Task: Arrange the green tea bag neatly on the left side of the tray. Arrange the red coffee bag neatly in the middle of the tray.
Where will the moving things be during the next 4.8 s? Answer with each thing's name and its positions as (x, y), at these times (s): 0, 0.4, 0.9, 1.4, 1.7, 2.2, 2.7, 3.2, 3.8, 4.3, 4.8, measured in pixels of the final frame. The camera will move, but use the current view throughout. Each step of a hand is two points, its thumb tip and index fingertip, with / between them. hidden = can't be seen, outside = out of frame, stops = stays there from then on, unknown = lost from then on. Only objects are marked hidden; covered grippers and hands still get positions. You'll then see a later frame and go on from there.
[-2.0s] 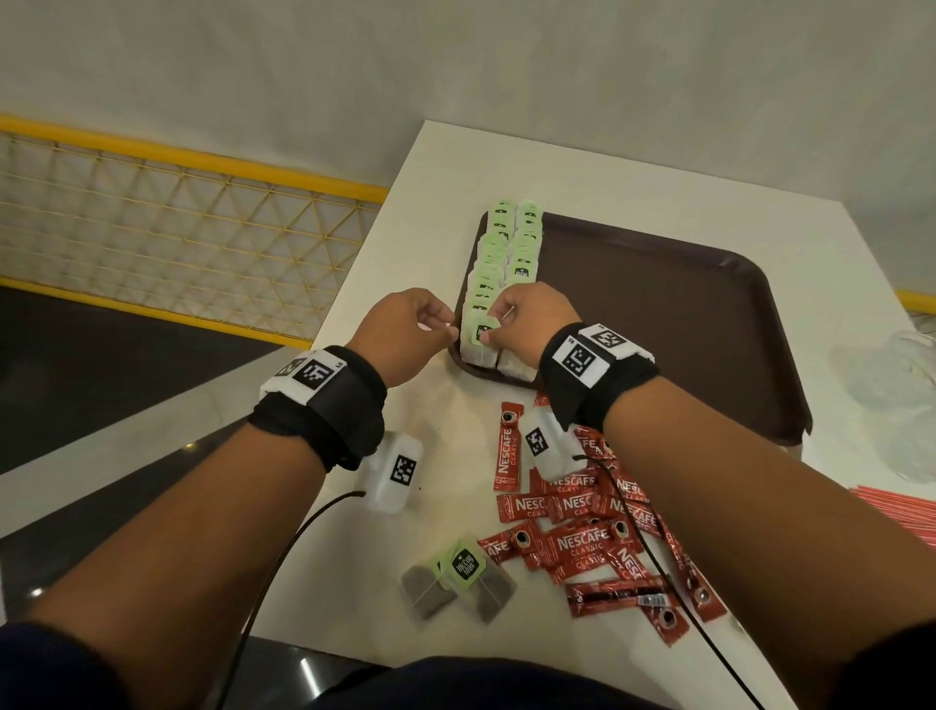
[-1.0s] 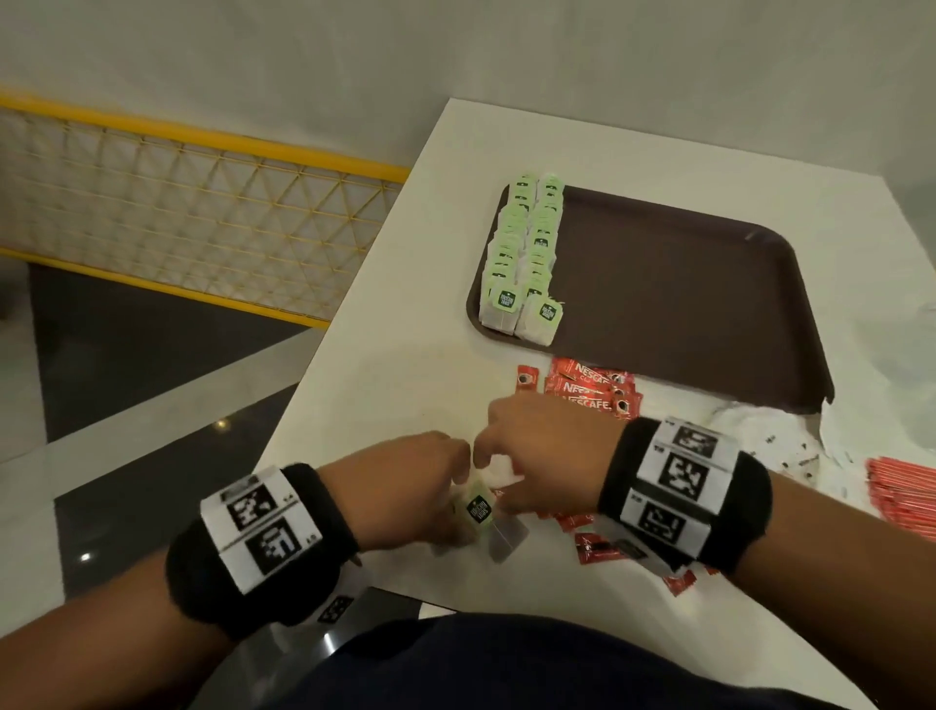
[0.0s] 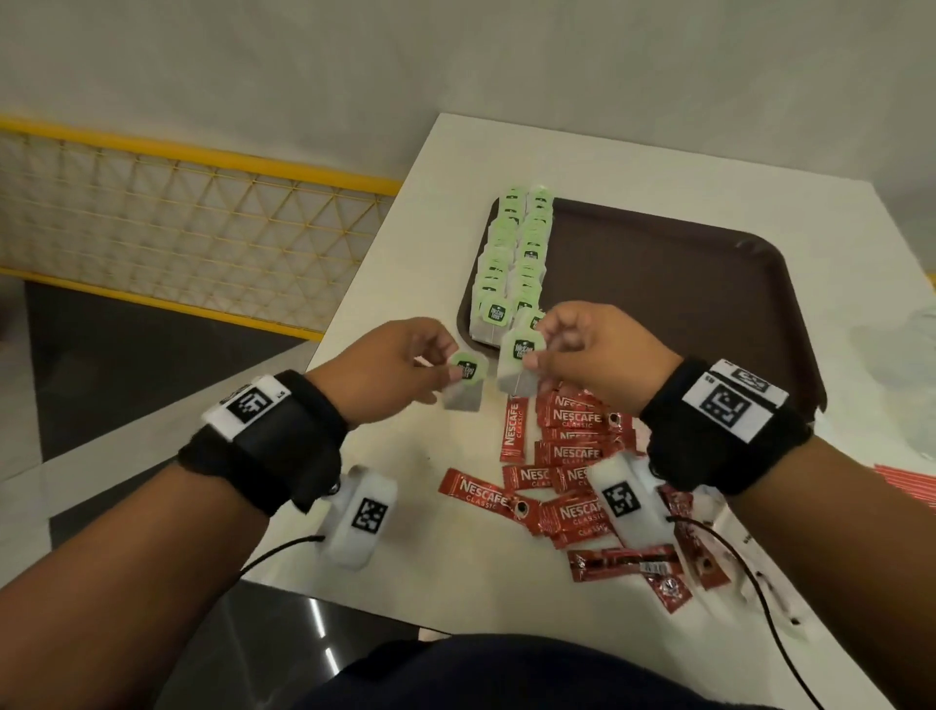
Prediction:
green tea bag: (465, 381) (498, 322) stops
green tea bag: (519, 362) (541, 327) (535, 338) (532, 326) stops
red Nescafe sachet: hidden hidden hidden hidden hidden hidden hidden hidden hidden (701, 369) (674, 322)
red Nescafe sachet: hidden hidden hidden hidden hidden hidden hidden hidden (638, 426) (663, 367) (636, 331)
left hand: (461, 373)/(455, 368) (495, 309)/(490, 298) (488, 319)/(488, 306) (491, 326)/(489, 310) (483, 326)/(483, 315) (486, 314)/(482, 308) (566, 424)/(557, 421) (597, 460)/(607, 404) (597, 463)/(588, 428) (592, 451)/(602, 428) (588, 287)/(594, 301)
right hand: (524, 361)/(536, 351) (545, 319)/(550, 317) (540, 340)/(547, 314) (528, 340)/(538, 305) (516, 333)/(535, 301) (541, 321)/(555, 311) (635, 459)/(628, 445) (636, 487)/(635, 459) (640, 444)/(646, 442) (656, 383)/(670, 384) (638, 348)/(638, 348)

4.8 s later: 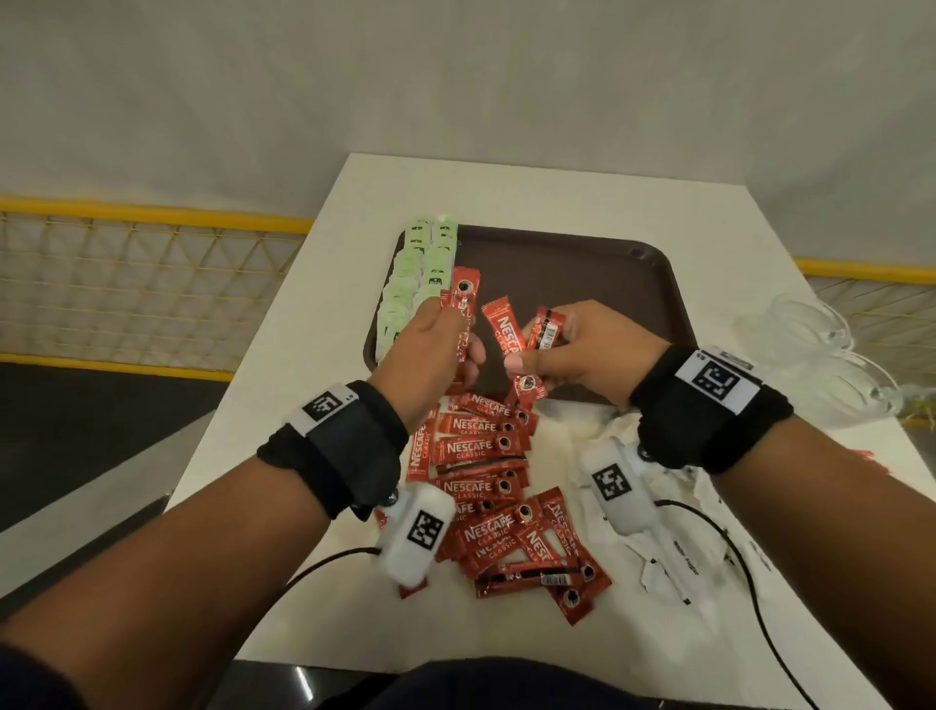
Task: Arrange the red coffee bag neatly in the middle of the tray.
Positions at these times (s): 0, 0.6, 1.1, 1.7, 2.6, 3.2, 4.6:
red Nescafe sachet: (543, 334) (519, 295) (498, 276) (474, 254) (487, 245) stops
red Nescafe sachet: (510, 345) (460, 309) (472, 280) (429, 285) (432, 248) (447, 238) (486, 251)
red Nescafe sachet: (462, 306) (449, 242) (455, 210) (435, 216) (418, 197) (426, 193) (455, 207)
red Nescafe sachet: hidden hidden hidden hidden (403, 224) (412, 213) (427, 224)
left hand: (462, 309)/(473, 322) (468, 250)/(469, 263) (487, 210)/(486, 248) (461, 243)/(455, 248) (432, 220)/(432, 223) (440, 208)/(435, 208) (448, 208)/(451, 220)
right hand: (511, 362)/(518, 361) (526, 237)/(508, 280) (500, 235)/(481, 250) (506, 242)/(499, 244) (502, 244)/(517, 253) (482, 215)/(495, 238) (483, 194)/(488, 214)

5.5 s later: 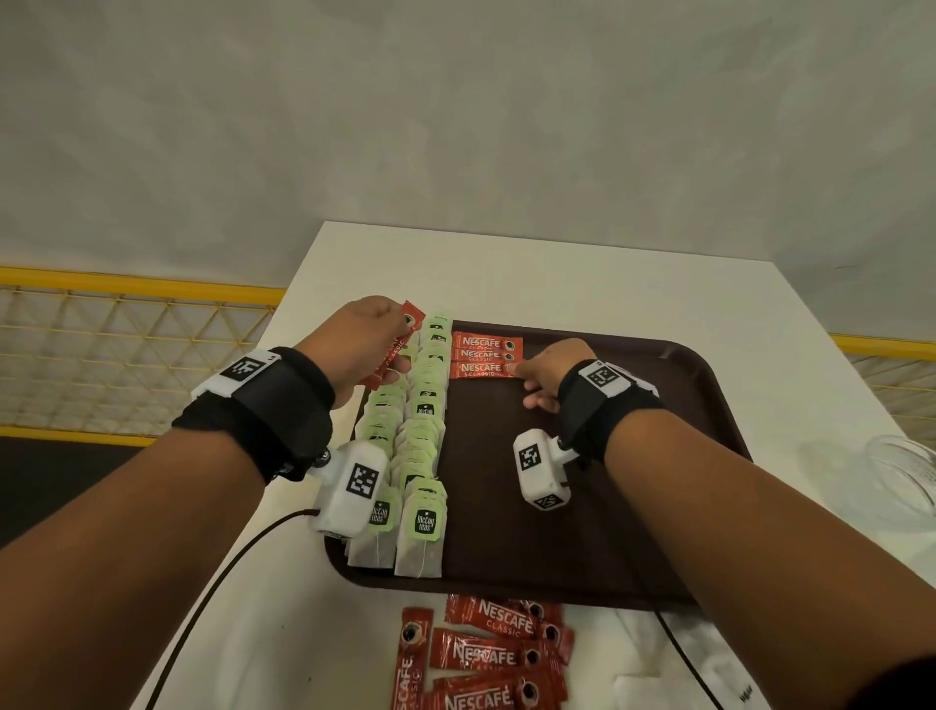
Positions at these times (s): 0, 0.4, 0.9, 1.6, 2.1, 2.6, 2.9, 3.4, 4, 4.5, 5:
red Nescafe sachet: (396, 343) (447, 350) (502, 386) (488, 387) stops
red Nescafe sachet: hidden hidden hidden hidden hidden hidden (470, 700) (490, 565) (475, 431) (499, 425) (483, 408)
red Nescafe sachet: hidden hidden hidden hidden hidden hidden hidden hidden (463, 396) (406, 369) (403, 378)
red Nescafe sachet: (411, 663) (411, 663) (411, 663) (411, 663) (411, 622) (406, 593) (431, 512) (479, 437) (436, 342) (380, 333) (375, 342)
left hand: (401, 317)/(412, 324) (451, 344)/(431, 325) (440, 332)/(423, 325) (405, 381)/(406, 385) (427, 670)/(402, 691) (415, 699)/(392, 699) (430, 621)/(413, 649) (514, 549)/(517, 530) (466, 413)/(460, 376) (401, 370)/(401, 364) (394, 375)/(395, 371)
right hand: (507, 365)/(525, 377) (485, 325)/(485, 341) (540, 385)/(535, 393) (523, 389)/(532, 393) (503, 686)/(515, 633) outside/(514, 668) outside/(508, 668) (509, 571)/(505, 535) (491, 418)/(501, 395) (536, 415)/(534, 411) (504, 413)/(513, 402)

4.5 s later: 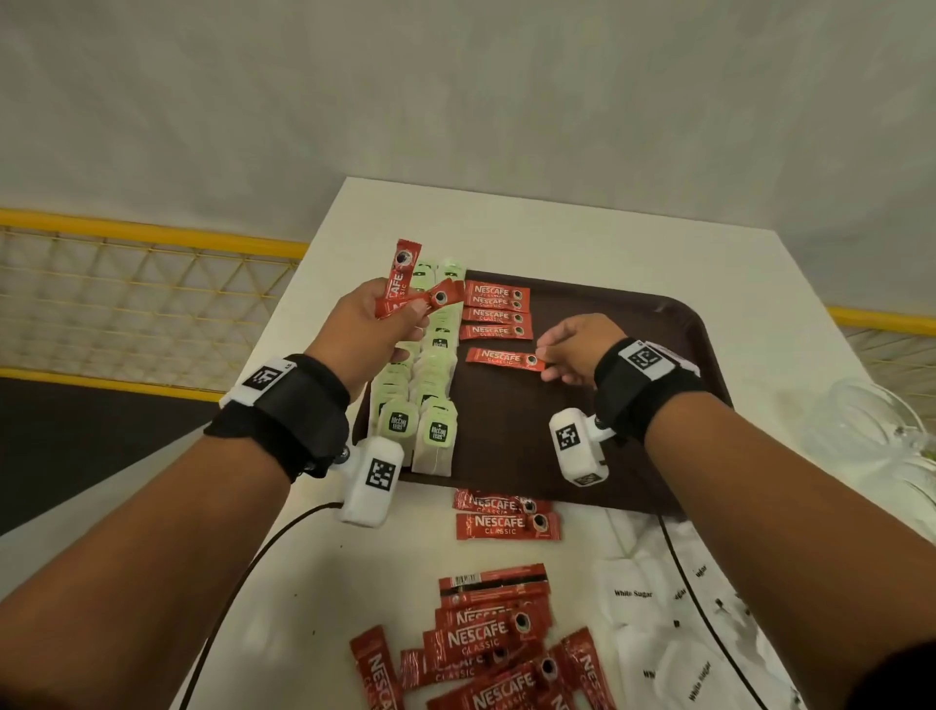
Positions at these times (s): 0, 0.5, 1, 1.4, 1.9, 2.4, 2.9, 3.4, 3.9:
red Nescafe sachet: (505, 359) (491, 348) (487, 342) (487, 342) (495, 343) stops
red Nescafe sachet: (426, 299) (422, 306) (417, 324) (423, 323) (441, 322) (469, 338) (498, 370) (496, 355) (494, 356)
red Nescafe sachet: hidden hidden hidden hidden hidden (435, 310) (410, 320) (398, 329) (454, 338)
red Nescafe sachet: (399, 278) (393, 286) (391, 299) (400, 300) (402, 288) (392, 287) (364, 300) (354, 305) (421, 311)
left hand: (421, 299)/(421, 295) (415, 303)/(415, 301) (418, 319)/(416, 314) (427, 320)/(426, 315) (420, 292)/(430, 304) (420, 296)/(426, 300) (390, 305)/(397, 311) (379, 315)/(386, 321) (445, 323)/(450, 323)
right hand: (537, 351)/(537, 348) (509, 352)/(518, 344) (517, 348)/(523, 342) (512, 336)/(518, 335) (482, 323)/(487, 316) (502, 329)/(505, 321) (523, 363)/(534, 364) (510, 357)/(537, 361) (483, 340)/(487, 335)

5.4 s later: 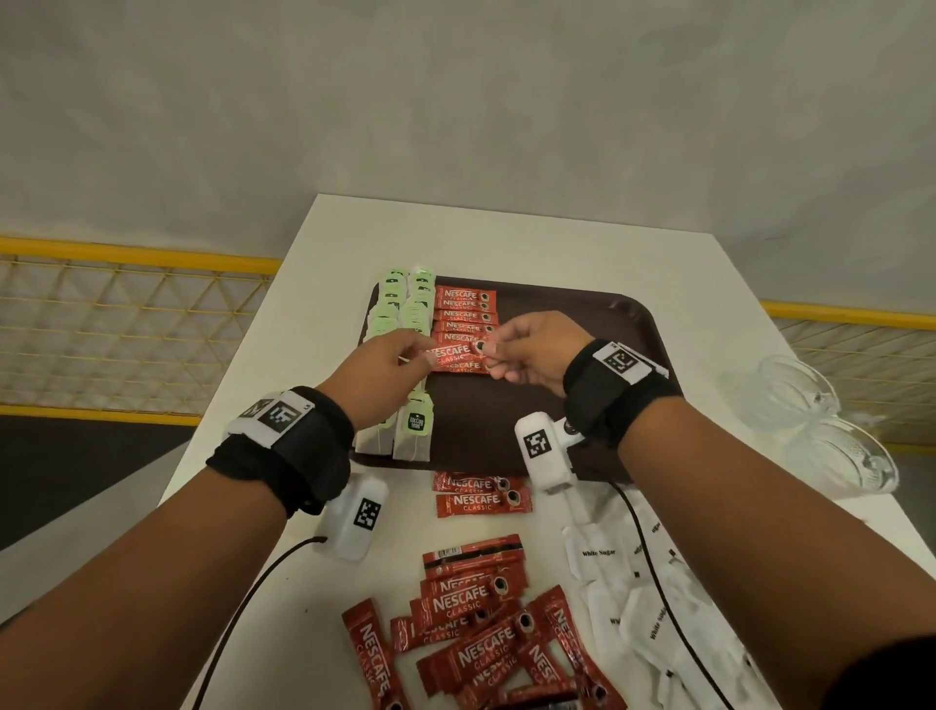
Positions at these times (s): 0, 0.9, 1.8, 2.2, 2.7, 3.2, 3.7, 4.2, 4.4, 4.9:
red Nescafe sachet: (456, 351) (466, 377) stops
red Nescafe sachet: (484, 502) (484, 502) (476, 519) (476, 519) (488, 488) (489, 445) (481, 424) (494, 417) (478, 408) (465, 412)
red Nescafe sachet: (478, 483) (478, 483) (467, 496) (467, 501) (477, 473) (455, 438) (456, 419) (409, 389) (404, 390) (393, 399)
red Nescafe sachet: hidden hidden hidden hidden (476, 547) (427, 429) (431, 405) (394, 353) (388, 353) (378, 363)
red Nescafe sachet: hidden hidden hidden hidden hidden (423, 395) (425, 381) (370, 328) (361, 328) (352, 336)
red Nescafe sachet: hidden hidden hidden hidden hidden (398, 409) (414, 400) (357, 351) (352, 352) (342, 363)
left hand: (433, 348)/(438, 344) (380, 372)/(387, 369) (475, 590)/(467, 554) (461, 597)/(461, 552) (459, 563)/(463, 543) (410, 430)/(428, 422) (446, 388)/(441, 378) (379, 352)/(377, 353) (370, 353)/(369, 352) (360, 363)/(358, 362)
right hand: (484, 349)/(485, 346) (488, 380)/(508, 390) (489, 518)/(486, 494) (494, 518)/(491, 498) (508, 498)/(509, 497) (491, 459)/(487, 457) (478, 428)/(471, 430) (507, 413)/(501, 412) (495, 401)/(501, 398) (487, 407)/(492, 401)

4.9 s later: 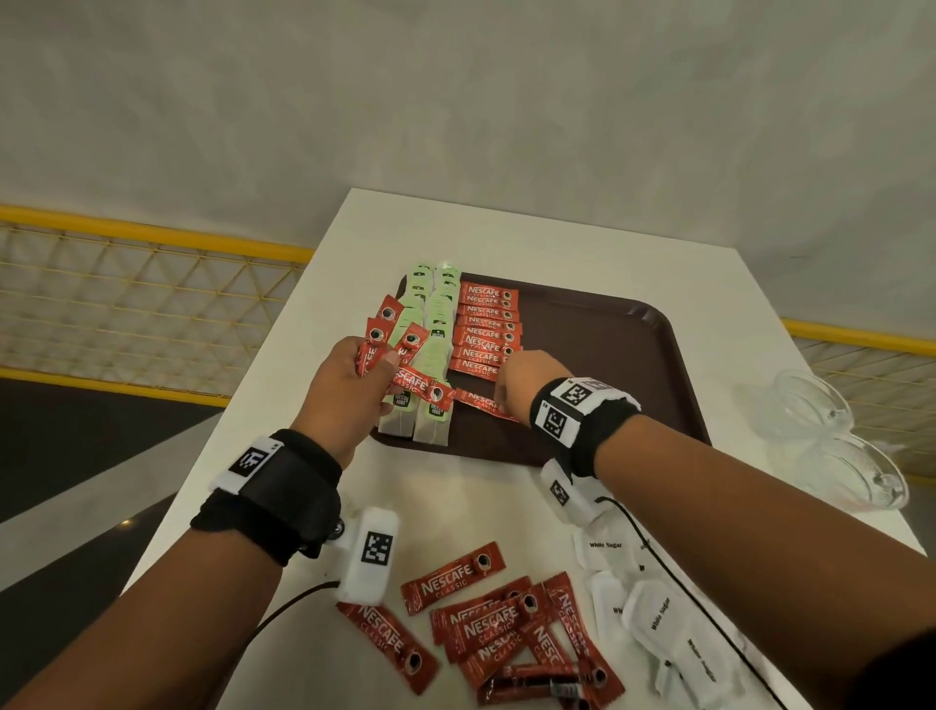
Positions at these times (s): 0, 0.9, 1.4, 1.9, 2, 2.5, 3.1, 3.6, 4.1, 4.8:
red Nescafe sachet: (483, 404) (484, 381) stops
red Nescafe sachet: (418, 384) (425, 385) (505, 394) (493, 400) stops
red Nescafe sachet: (407, 348) (405, 350) (405, 350) (404, 366) (402, 368) (424, 375) (487, 397) (491, 417) stops
red Nescafe sachet: (385, 321) (384, 321) (384, 314) (381, 328) (379, 329) (401, 335) (419, 343) (414, 344) (446, 373) (505, 439)
red Nescafe sachet: (373, 345) (374, 345) (375, 339) (372, 353) (370, 354) (390, 359) (402, 366) (399, 364) (424, 382) (398, 391)
left hand: (390, 347)/(387, 346) (394, 346)/(391, 348) (388, 339)/(392, 339) (385, 353)/(392, 356) (382, 355)/(389, 358) (404, 358)/(408, 357) (419, 364)/(424, 364) (413, 365)/(419, 362) (427, 384)/(438, 399) (396, 393)/(408, 388)
right hand: (505, 400)/(509, 395) (466, 359)/(475, 366) (524, 397)/(522, 397) (505, 404)/(526, 395) (507, 403)/(526, 392) (505, 371)/(527, 378) (522, 394)/(522, 391) (525, 417)/(534, 419) (494, 373)/(510, 386) (532, 436)/(537, 429)

